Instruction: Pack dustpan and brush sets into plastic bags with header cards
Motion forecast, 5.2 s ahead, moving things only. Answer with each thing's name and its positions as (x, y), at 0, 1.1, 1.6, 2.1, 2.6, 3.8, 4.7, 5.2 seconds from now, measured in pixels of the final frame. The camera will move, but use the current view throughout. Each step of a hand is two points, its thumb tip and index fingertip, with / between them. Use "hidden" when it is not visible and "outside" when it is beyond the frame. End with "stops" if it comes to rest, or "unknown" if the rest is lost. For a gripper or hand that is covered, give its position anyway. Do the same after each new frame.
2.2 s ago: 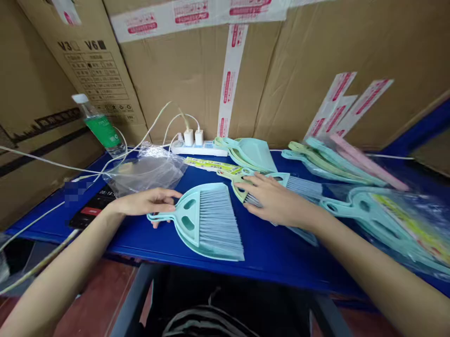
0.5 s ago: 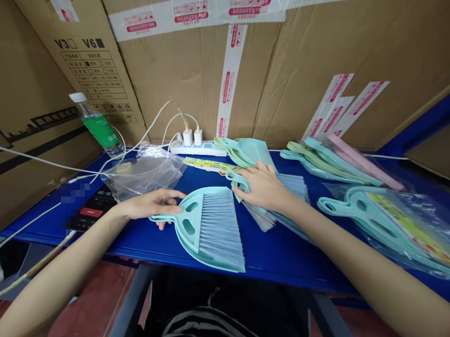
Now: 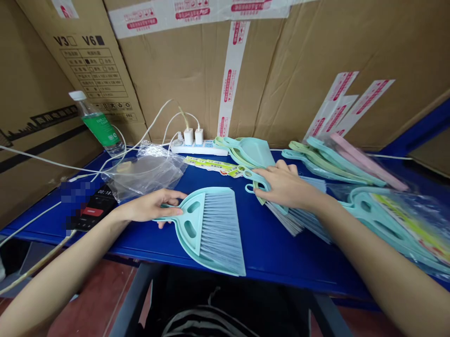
teal dustpan and brush set: (207, 228) (221, 219) (221, 219) (221, 219) (221, 219) (215, 218) (214, 216) (214, 212)
yellow printed header card: (211, 166) (234, 169) (235, 168) (220, 168) (236, 216) (238, 216) (233, 227) (235, 220)
pale green hand brush: (274, 204) (303, 229) stops
teal hand brush: (302, 217) hidden (342, 226) stops
left hand: (188, 216)/(196, 207) (227, 171)/(227, 174) (225, 166)/(219, 172) (210, 173)/(203, 179) (213, 180)/(212, 183) (192, 177)/(197, 182) (209, 189)/(208, 189) (209, 187)/(209, 185)
right hand: (254, 188)/(250, 176) (247, 192)/(235, 189) (248, 191)/(238, 187) (237, 185)/(223, 164) (226, 211)/(214, 170) (230, 212)/(219, 204) (217, 237)/(213, 196) (222, 224)/(215, 192)

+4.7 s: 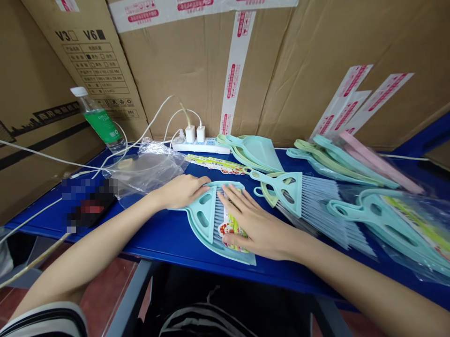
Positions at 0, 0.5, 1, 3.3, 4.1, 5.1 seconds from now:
teal dustpan and brush set: (214, 215) (214, 211) (216, 207) (230, 183) (228, 188) (227, 189)
yellow printed header card: (233, 227) (234, 220) (236, 213) (250, 181) (247, 184) (245, 186)
clear plastic bag: (146, 172) (146, 172) (146, 172) hidden (166, 187) (189, 192)
right hand: (216, 237)/(213, 194) (222, 224)/(215, 191) (224, 217)/(219, 186) (243, 179)/(242, 159) (243, 181)/(237, 163) (242, 183)/(237, 166)

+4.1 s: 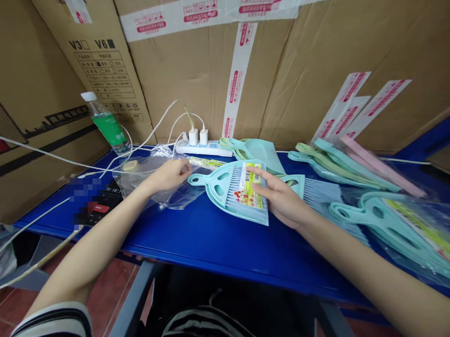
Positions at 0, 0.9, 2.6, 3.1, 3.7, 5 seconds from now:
teal dustpan and brush set: (232, 189) (231, 190) (198, 190) (199, 191) (201, 199) (214, 201)
yellow printed header card: (250, 185) (249, 187) (213, 192) (213, 193) (215, 202) (216, 214)
clear plastic bag: (172, 187) (194, 193) (204, 199) (204, 198) (206, 207) (219, 217)
left hand: (189, 173)/(190, 177) (170, 173)/(178, 175) (166, 171)/(167, 173) (166, 177)/(181, 180) (168, 181)/(179, 187) (199, 173)/(203, 169)
right hand: (246, 183)/(240, 165) (245, 184)/(240, 168) (238, 196)/(232, 181) (247, 202)/(225, 203) (247, 198)/(233, 205) (243, 197)/(232, 185)

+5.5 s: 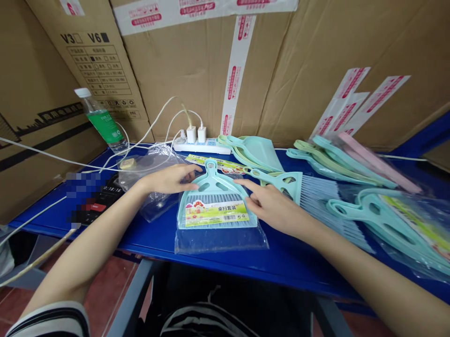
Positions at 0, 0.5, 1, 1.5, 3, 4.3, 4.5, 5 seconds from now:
teal dustpan and brush set: (214, 198) (219, 197) (221, 196) (221, 196) (221, 190) stops
left hand: (199, 188)/(203, 174) (180, 210)/(203, 174) (165, 181)/(180, 179) (167, 182)/(172, 180) (198, 215)/(205, 222) (196, 222)/(198, 226) (195, 222)/(198, 226) (200, 221)/(198, 224)
right hand: (247, 196)/(230, 183) (253, 198)/(235, 183) (253, 198)/(237, 183) (254, 200)/(239, 182) (237, 213)/(230, 221) (247, 218)/(238, 223) (247, 218)/(240, 224) (245, 217)/(243, 227)

